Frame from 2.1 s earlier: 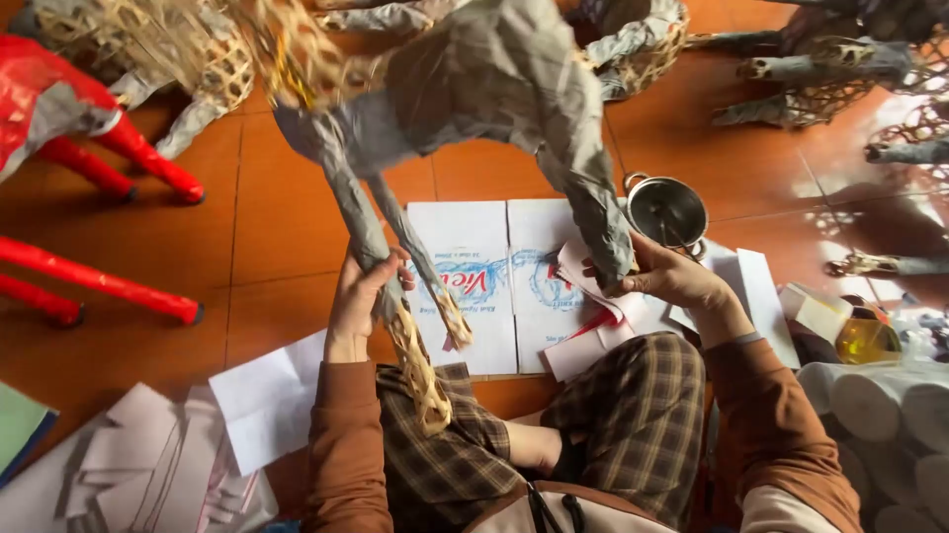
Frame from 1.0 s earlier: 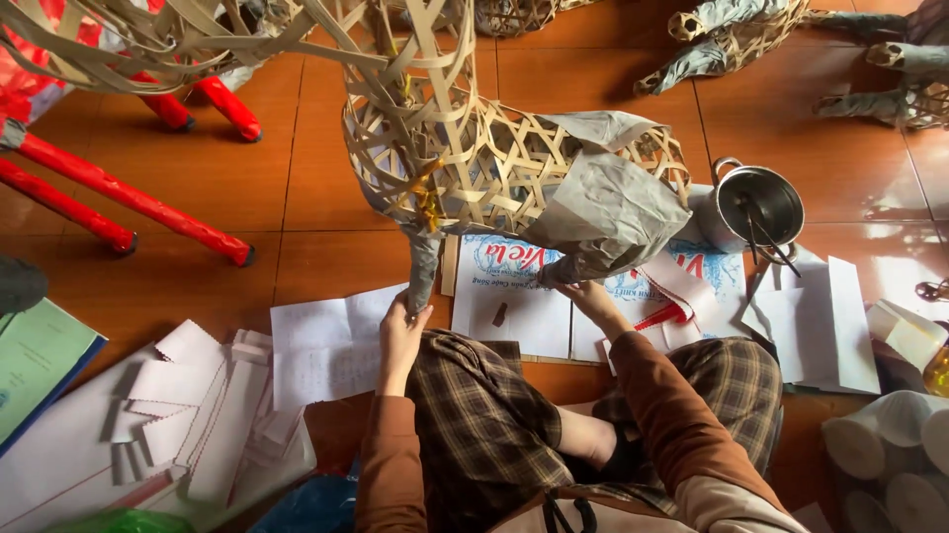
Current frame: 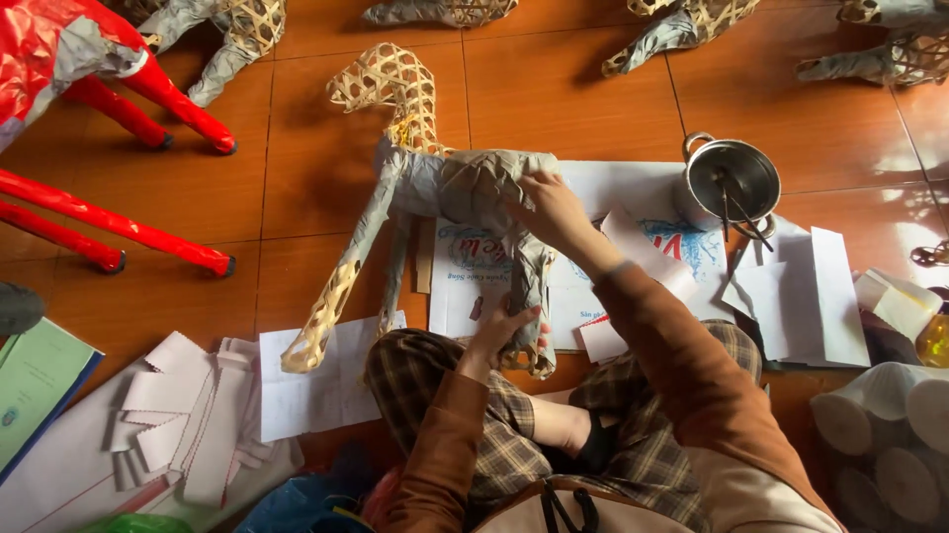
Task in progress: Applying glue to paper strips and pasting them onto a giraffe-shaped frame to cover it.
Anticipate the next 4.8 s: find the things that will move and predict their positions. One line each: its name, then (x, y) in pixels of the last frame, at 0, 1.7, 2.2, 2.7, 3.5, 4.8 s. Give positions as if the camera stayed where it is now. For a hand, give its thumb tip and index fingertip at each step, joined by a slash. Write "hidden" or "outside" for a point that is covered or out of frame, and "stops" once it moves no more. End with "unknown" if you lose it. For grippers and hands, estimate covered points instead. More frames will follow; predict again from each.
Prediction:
woven bamboo giraffe frame with grey paper: (467, 187) (432, 174) (432, 155) stops
left hand: (556, 311)/(533, 292) (498, 276)/(513, 285) (484, 336)/(504, 333) (567, 360)/(572, 357) stops
right hand: (508, 208)/(517, 193) (498, 341)/(496, 339) (521, 328)/(521, 315) (726, 317)/(710, 331) (794, 316)/(809, 287) (827, 312)/(838, 310)

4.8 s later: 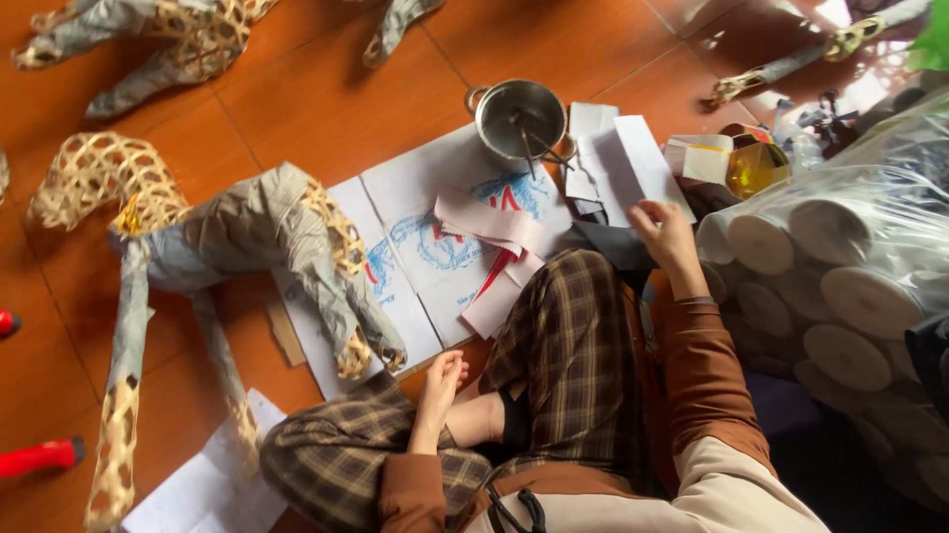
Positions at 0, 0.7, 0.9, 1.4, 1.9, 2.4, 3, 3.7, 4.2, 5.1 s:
black paper sheet: (615, 244) (501, 298) (454, 348) (456, 341) (492, 395) (424, 394) (401, 386) (360, 366) (320, 370) (340, 360)
left hand: (458, 359)/(460, 353) (458, 363)/(459, 329) (445, 365)/(425, 330) (425, 370)/(412, 348) (442, 397)/(447, 370) (400, 410)/(384, 392) (372, 388)/(389, 385) (315, 382)/(336, 366) (308, 395)/(332, 366) (327, 342)/(318, 338)
right hand: (633, 214)/(643, 205) (535, 277)/(530, 273) (480, 311)/(470, 313) (488, 319)/(475, 290) (449, 375)/(436, 311) (441, 350)/(438, 337) (420, 359)/(400, 318) (420, 320)/(417, 303) (337, 367)/(340, 364) (335, 336)/(341, 328)

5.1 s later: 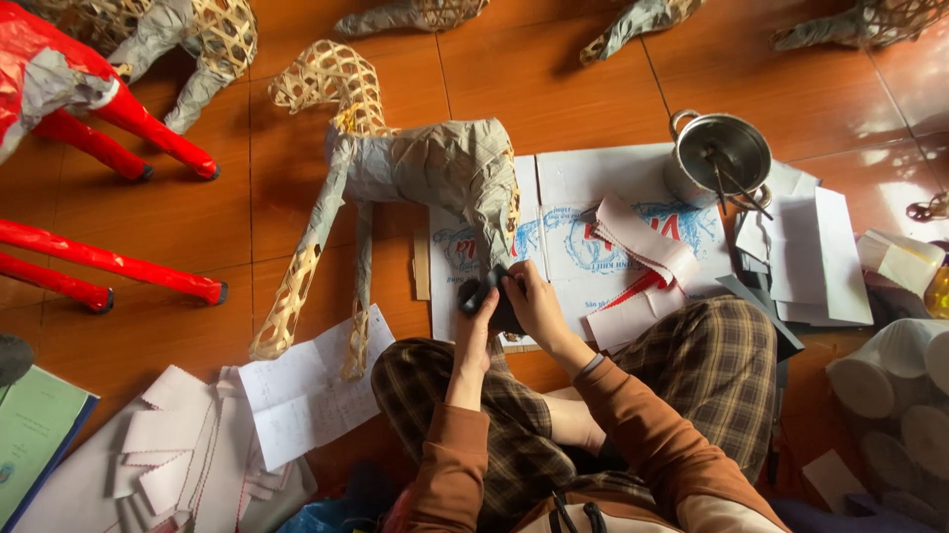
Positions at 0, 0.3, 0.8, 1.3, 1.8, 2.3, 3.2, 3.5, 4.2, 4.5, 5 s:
black paper sheet: (497, 303) (504, 303) (513, 307) (530, 317) (515, 311) (507, 305) (491, 308) (488, 307) (465, 275) (469, 274) (461, 266)
left hand: (498, 282)/(479, 277) (502, 271)/(488, 261) (510, 267)/(486, 252) (523, 278)/(509, 266) (522, 274)/(506, 260) (523, 274)/(509, 265) (499, 275)/(502, 268) (495, 275)/(495, 272) (479, 251)/(476, 250) (480, 244)/(477, 245) (436, 225)/(392, 221)
right hand: (502, 280)/(509, 275) (497, 278)/(504, 272) (510, 277)/(508, 267) (524, 339)/(534, 335) (518, 286)/(528, 300) (520, 297)/(522, 273) (493, 282)/(496, 281) (491, 281)/(493, 277) (531, 281)/(531, 294) (545, 343)/(547, 343) (537, 350)/(534, 343)

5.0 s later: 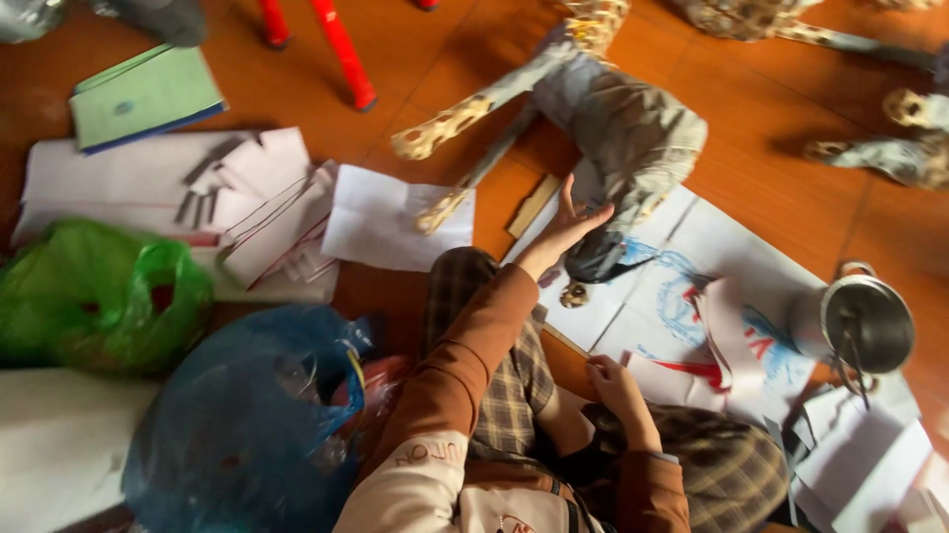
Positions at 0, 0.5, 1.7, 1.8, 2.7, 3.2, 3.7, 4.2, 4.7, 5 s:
long pale pink paper strip: hidden hidden (291, 254) (284, 253) (728, 418) (719, 442) (723, 450) outside outside (644, 498)
left hand: (614, 211)/(569, 179) (332, 233)/(320, 222) (281, 236)/(278, 239) (262, 227)/(254, 234) (700, 417)/(729, 389) (711, 411)/(735, 390) (657, 469)/(659, 447) (598, 444)/(644, 437) (585, 388)/(599, 386) (623, 422)/(640, 419)
right hand: (585, 367)/(584, 359) (579, 367)/(576, 367) (573, 372)/(573, 370) (572, 370)/(572, 368) (721, 425)/(727, 424) (762, 446)/(788, 431) (856, 481)/(855, 459) outside outside (666, 473)/(685, 441)

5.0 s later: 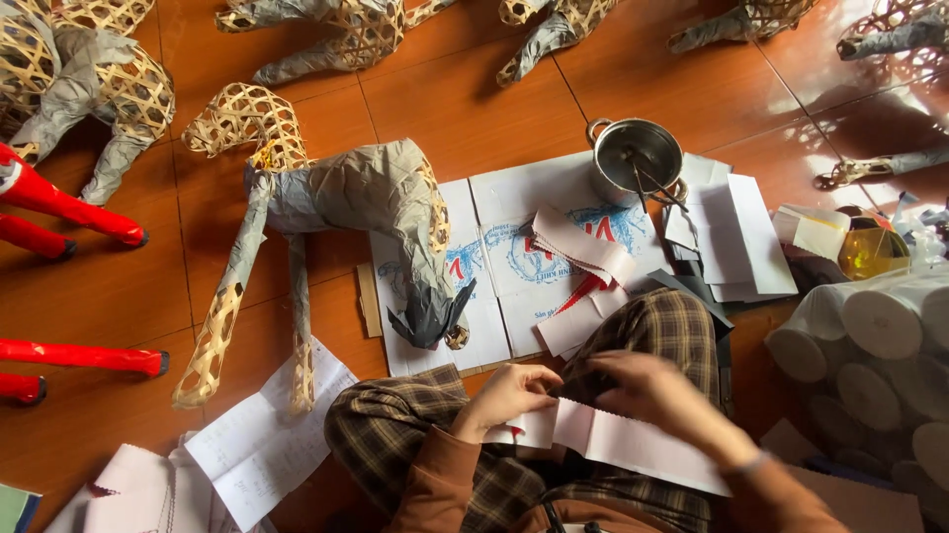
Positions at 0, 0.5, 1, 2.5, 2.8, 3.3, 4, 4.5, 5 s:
long pale pink paper strip: (615, 441) (585, 413) (589, 423) (582, 408) (580, 405) (572, 397) (559, 388) (604, 409) (565, 403)
thin glue stick applicator: (639, 184) (639, 184) (646, 180) (540, 295) (549, 291) (555, 348) (544, 350) (658, 200) (658, 187)
left hand: (552, 403)/(561, 387) (511, 380)/(512, 368) (500, 370)/(506, 360) (536, 355)/(522, 367) (530, 359)/(516, 327) (493, 333)/(500, 355) (498, 359)/(488, 335) (503, 364)/(490, 342) (433, 343)/(435, 338)
right hand: (615, 401)/(604, 363) (554, 371)/(547, 370) (645, 202)/(643, 194) (545, 358)/(550, 357) (552, 348)/(555, 357) (608, 377)/(588, 356) (594, 379)/(576, 364) (669, 234)/(669, 228) (448, 313)/(452, 293)

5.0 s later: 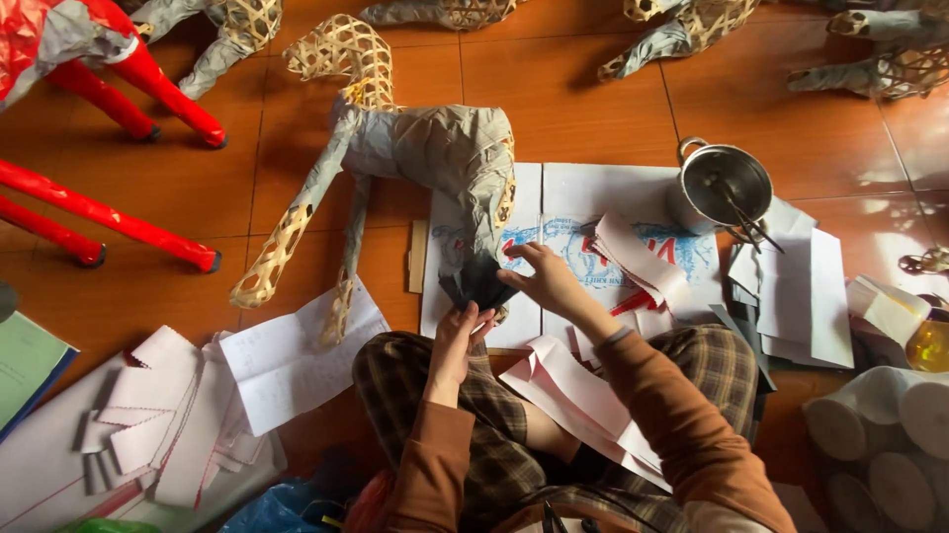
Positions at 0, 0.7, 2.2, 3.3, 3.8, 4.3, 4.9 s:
black paper sheet: (477, 286) (472, 280) (498, 300) (501, 303) (495, 302) (486, 296) (485, 296)
left hand: (478, 301)/(479, 298) (470, 282)/(471, 280) (512, 256)/(505, 259) (515, 278)/(505, 268) (515, 269)/(507, 268) (506, 266)/(505, 265) (499, 274)/(505, 275)
right hand: (501, 275)/(508, 258) (476, 256)/(491, 246) (486, 274)/(495, 240) (508, 285)/(520, 287) (508, 290)/(511, 272) (499, 281)/(496, 270) (498, 277)/(511, 265)

